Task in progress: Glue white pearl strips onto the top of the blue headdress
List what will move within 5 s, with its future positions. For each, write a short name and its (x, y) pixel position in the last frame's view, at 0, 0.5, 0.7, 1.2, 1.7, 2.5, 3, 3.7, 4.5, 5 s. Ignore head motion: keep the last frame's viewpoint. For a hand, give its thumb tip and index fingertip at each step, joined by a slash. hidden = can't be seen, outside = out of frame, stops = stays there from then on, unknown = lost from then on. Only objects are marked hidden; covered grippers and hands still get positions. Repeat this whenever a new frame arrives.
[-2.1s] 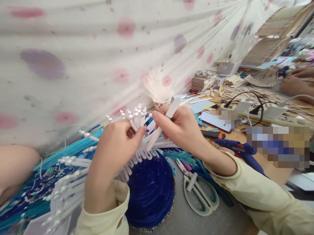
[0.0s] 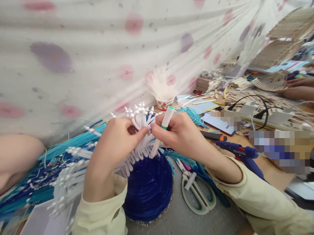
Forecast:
white pen with green band: (162, 131) (182, 156) (188, 175) (203, 182) (184, 185) (180, 165) (181, 170) (181, 170) (227, 199) (223, 199)
left hand: (149, 127)/(137, 139) (148, 128)/(134, 141) (148, 128)/(133, 141) (147, 129)/(130, 142) (147, 129)/(131, 142) (145, 128)/(130, 141) (144, 128)/(130, 141) (145, 129)/(131, 142) (148, 129)/(134, 141) (148, 129)/(137, 139)
right hand: (153, 126)/(169, 136) (162, 152)/(175, 164) (170, 173)/(173, 178) (187, 171)/(185, 171) (176, 179)/(171, 177) (178, 158)/(169, 157) (172, 165)/(172, 162) (177, 165)/(177, 164) (208, 158)/(222, 188) unknown

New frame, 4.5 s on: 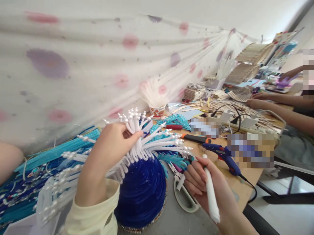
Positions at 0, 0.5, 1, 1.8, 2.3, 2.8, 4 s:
white pen with green band: (210, 189) (207, 189) (204, 189) (166, 185) (177, 190) (164, 186) (172, 190)
left hand: (143, 132)/(130, 144) (143, 132)/(132, 142) (147, 133)/(137, 139) (146, 132)/(141, 139) (148, 132)/(136, 142) stops

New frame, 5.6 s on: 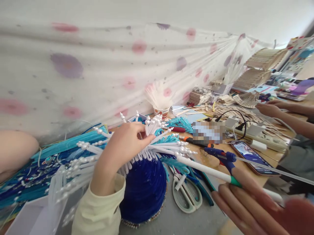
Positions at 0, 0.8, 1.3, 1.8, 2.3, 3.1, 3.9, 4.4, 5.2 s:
white pen with green band: (227, 178) (235, 178) (247, 188) (261, 199) (277, 213) (265, 189) (253, 203) (236, 200) (231, 212)
bunch of white pearl-tipped strips: (150, 139) (143, 143) (144, 144) (133, 150) stops
left hand: (154, 135)/(144, 144) (163, 139)/(166, 132) (160, 137)/(165, 130) (190, 161)/(190, 152) (227, 179)/(226, 196) (204, 177)/(214, 196) (220, 186)/(222, 182) (205, 186)/(213, 189) (200, 194)/(203, 192)
right hand: (268, 183)/(253, 205) (278, 172)/(261, 202) unknown

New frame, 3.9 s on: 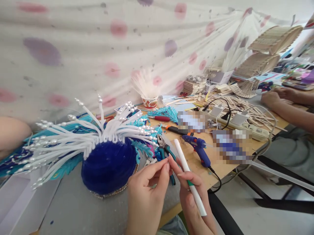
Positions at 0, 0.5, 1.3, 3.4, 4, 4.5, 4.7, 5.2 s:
white pen with green band: (190, 178) (178, 176) (167, 184) (168, 192) (170, 189) (171, 190) (171, 193) (172, 187)
left hand: (168, 164)/(173, 161) (160, 165)/(167, 167) (150, 171)/(154, 169) (127, 180)/(132, 194) (142, 183)/(142, 184) (146, 178)/(151, 182) (145, 176)/(148, 183) (139, 175)/(144, 180)
right hand: (189, 195)/(178, 179) (168, 193)/(165, 176) (167, 202)/(158, 187) (179, 223)/(170, 202) (198, 211)/(178, 192) (195, 206)/(175, 194) (191, 203)/(173, 194) (195, 196)/(175, 186)

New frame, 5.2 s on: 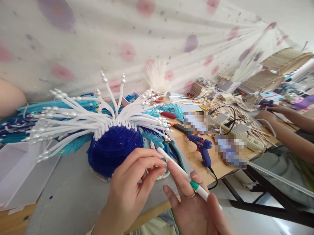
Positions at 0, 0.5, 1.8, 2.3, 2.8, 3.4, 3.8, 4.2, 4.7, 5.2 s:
white pen with green band: (189, 180) (190, 190) (184, 188) (178, 188) (176, 185) (174, 181) (171, 185) (167, 189) (168, 188) (176, 191)
left hand: (157, 164)/(164, 169) (157, 170)/(158, 180) (150, 180)/(157, 177) (144, 176)/(153, 176) (142, 177)/(151, 180) (149, 175)/(155, 172) (153, 176)/(159, 177) (148, 174)/(155, 180) (149, 175)/(156, 178) (136, 172)/(140, 183)
right hand: (214, 191)/(194, 179) (211, 209)/(187, 195) outside/(166, 211) outside/(157, 200) unknown

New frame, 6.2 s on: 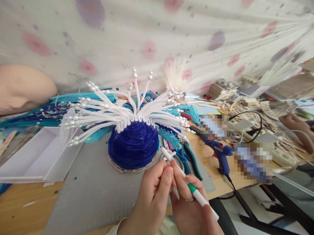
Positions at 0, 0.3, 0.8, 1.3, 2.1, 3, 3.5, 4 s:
left hand: (170, 166)/(165, 189) (172, 172)/(177, 168) (176, 175)/(175, 176) (172, 172)/(174, 175) (172, 172)/(174, 179) (172, 171)/(174, 179) (162, 173)/(161, 176) (164, 170)/(172, 172)
right hand: (209, 200)/(188, 180) (213, 198)/(192, 177) (216, 197)/(193, 180) (212, 197)/(191, 180) (210, 212)/(188, 187) (211, 208)/(189, 185) (214, 199)/(195, 181) (196, 221)/(182, 188)

